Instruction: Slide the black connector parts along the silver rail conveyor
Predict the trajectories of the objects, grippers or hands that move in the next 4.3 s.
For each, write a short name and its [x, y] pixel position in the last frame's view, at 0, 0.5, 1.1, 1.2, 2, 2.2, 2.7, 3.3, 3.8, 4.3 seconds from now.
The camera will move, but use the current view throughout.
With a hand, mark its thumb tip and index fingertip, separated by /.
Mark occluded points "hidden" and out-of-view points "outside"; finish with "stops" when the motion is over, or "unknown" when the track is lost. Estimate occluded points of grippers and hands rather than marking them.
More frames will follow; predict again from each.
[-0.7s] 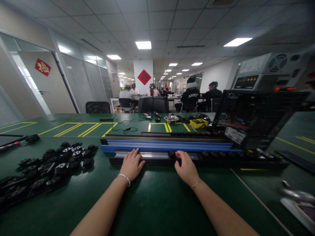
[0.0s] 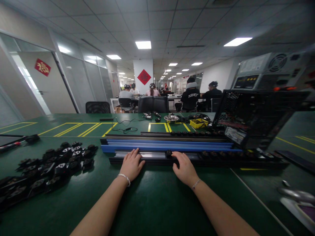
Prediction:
black connector part: [169, 155] [168, 155] [166, 155] [166, 155] [165, 155] [165, 155] [165, 154] [162, 155] [161, 154] [159, 154]
right hand: [176, 164]/[171, 156] [177, 164]/[171, 157] [175, 166]/[169, 158] [175, 166]/[169, 158] [175, 167]/[168, 159] [174, 167]/[167, 160] [172, 169]/[167, 158] [170, 171]/[164, 160] [169, 173]/[163, 158] [167, 176]/[160, 159]

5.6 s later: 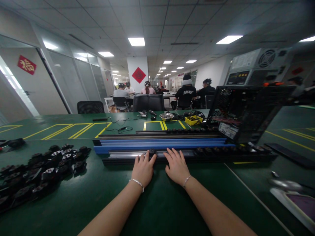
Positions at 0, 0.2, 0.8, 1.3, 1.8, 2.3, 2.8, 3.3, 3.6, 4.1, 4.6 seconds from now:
black connector part: [152, 153] [151, 153] [149, 153] [147, 152] [145, 152] [144, 152] [143, 152] [141, 152] [141, 152] [138, 152] [137, 152]
left hand: [151, 167]/[156, 154] [150, 167]/[155, 154] [149, 167]/[153, 154] [147, 166]/[151, 154] [146, 166]/[149, 155] [145, 166]/[150, 153] [144, 166]/[148, 153] [143, 165]/[146, 153] [142, 164]/[146, 153] [141, 164]/[144, 153] [139, 163]/[142, 153]

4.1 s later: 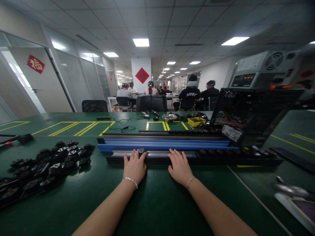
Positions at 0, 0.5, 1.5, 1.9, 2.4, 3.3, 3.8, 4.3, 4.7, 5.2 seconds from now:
black connector part: [141, 151] [140, 151] [136, 151] [134, 151] [133, 151] [129, 151] [127, 151] [126, 151] [124, 151] [123, 151]
left hand: [143, 163]/[146, 152] [142, 162]/[144, 153] [139, 160]/[140, 153] [137, 160]/[139, 152] [136, 163]/[139, 151] [132, 160]/[135, 151] [130, 159]/[133, 151] [129, 158]/[131, 151] [127, 158]/[130, 151] [126, 158]/[128, 151]

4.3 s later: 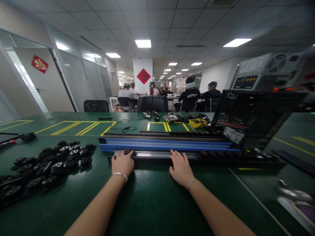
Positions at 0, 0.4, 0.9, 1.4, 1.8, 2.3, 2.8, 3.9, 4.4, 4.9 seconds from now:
black connector part: [127, 151] [125, 151] [124, 151] [123, 151] [121, 151] [120, 151] [118, 151] [116, 150] [114, 151] [111, 150]
left hand: [130, 159]/[133, 151] [129, 158]/[131, 151] [127, 158]/[130, 151] [126, 158]/[129, 152] [124, 157]/[127, 152] [123, 157]/[126, 151] [121, 157]/[124, 151] [118, 156]/[121, 150] [116, 157]/[119, 151] [114, 158]/[117, 150]

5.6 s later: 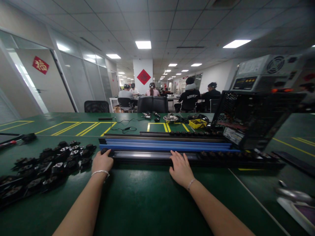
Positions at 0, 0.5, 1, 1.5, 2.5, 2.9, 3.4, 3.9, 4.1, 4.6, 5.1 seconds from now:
black connector part: [104, 151] [95, 158] [90, 158] stops
black connector part: [204, 155] [204, 155] [204, 155] [204, 155] hidden hidden [197, 154] [196, 154] [196, 154] [194, 154] [193, 154]
left hand: [109, 159]/[110, 150] [103, 161]/[101, 156] [100, 160]/[94, 161] [119, 152]/[117, 146] [135, 157]/[135, 151] stops
right hand: [173, 167]/[169, 159] [173, 167]/[169, 159] [173, 167]/[169, 159] [177, 166]/[170, 158] [194, 156]/[197, 149] [192, 155]/[195, 148] [192, 156]/[198, 148] [192, 156]/[198, 150] [192, 156]/[198, 150] [193, 156]/[196, 149] [192, 156]/[195, 149]

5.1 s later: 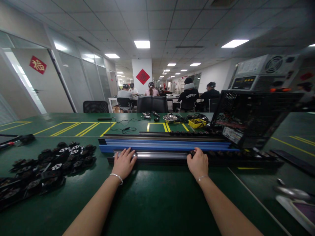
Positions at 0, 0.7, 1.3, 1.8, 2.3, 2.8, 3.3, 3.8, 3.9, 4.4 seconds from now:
black connector part: [193, 153] [191, 154] [190, 154] [188, 154] [187, 154] [186, 154] [185, 154] [184, 154] [184, 154] [182, 154]
right hand: [192, 155]/[195, 149] [189, 155]/[192, 149] [188, 155]/[190, 149] [186, 155]/[189, 149] [185, 154]/[187, 149] [184, 155]/[186, 149] [183, 155]/[185, 149] stops

